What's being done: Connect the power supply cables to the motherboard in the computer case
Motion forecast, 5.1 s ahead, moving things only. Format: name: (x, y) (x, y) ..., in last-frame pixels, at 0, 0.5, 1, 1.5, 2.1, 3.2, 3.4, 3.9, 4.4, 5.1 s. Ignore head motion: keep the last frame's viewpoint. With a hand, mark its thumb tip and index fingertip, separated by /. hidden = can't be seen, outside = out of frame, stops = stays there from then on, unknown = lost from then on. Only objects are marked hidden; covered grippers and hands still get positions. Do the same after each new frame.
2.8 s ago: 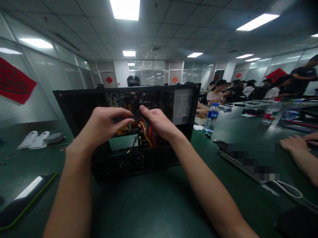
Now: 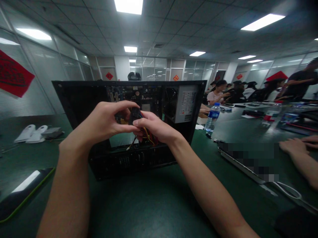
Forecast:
multicolored power cable bundle with black connector: (143, 127) (143, 126) (146, 124) (148, 120) (149, 126) (144, 138) stops
left hand: (139, 127)/(139, 110) (139, 127)/(141, 108) (141, 124)/(142, 102) (142, 120)/(146, 96) (146, 127)/(144, 110) (142, 131)/(145, 133) (141, 131)/(144, 132) (140, 130)/(139, 133) stops
right hand: (132, 126)/(135, 123) (133, 124)/(134, 121) (135, 122)/(139, 122) (137, 117)/(139, 117) (145, 117)/(138, 108) (148, 132)/(144, 130) stops

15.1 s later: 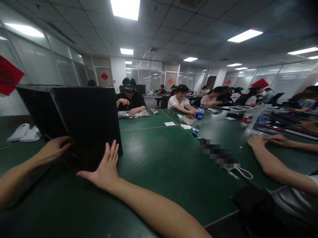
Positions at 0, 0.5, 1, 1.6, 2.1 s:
black open computer case: (75, 127) (75, 128) (74, 128) (109, 123) (101, 125)
left hand: (72, 145)/(73, 143) (70, 155)/(70, 144) (70, 151)/(64, 143) (104, 147)/(96, 140) (98, 150)/(89, 144)
right hand: (79, 177)/(108, 144) (72, 168)/(72, 170) (71, 168)/(75, 169) (129, 150)/(133, 152) (126, 161)/(125, 160)

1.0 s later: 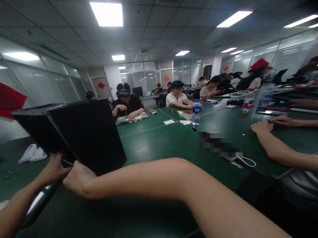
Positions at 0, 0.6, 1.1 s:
black open computer case: (74, 142) (105, 132) (98, 135)
left hand: (74, 164)/(68, 157) (106, 155)/(97, 150) (100, 159)/(91, 155)
right hand: (74, 180)/(79, 181) (127, 155)/(132, 156) (124, 167)/(124, 166)

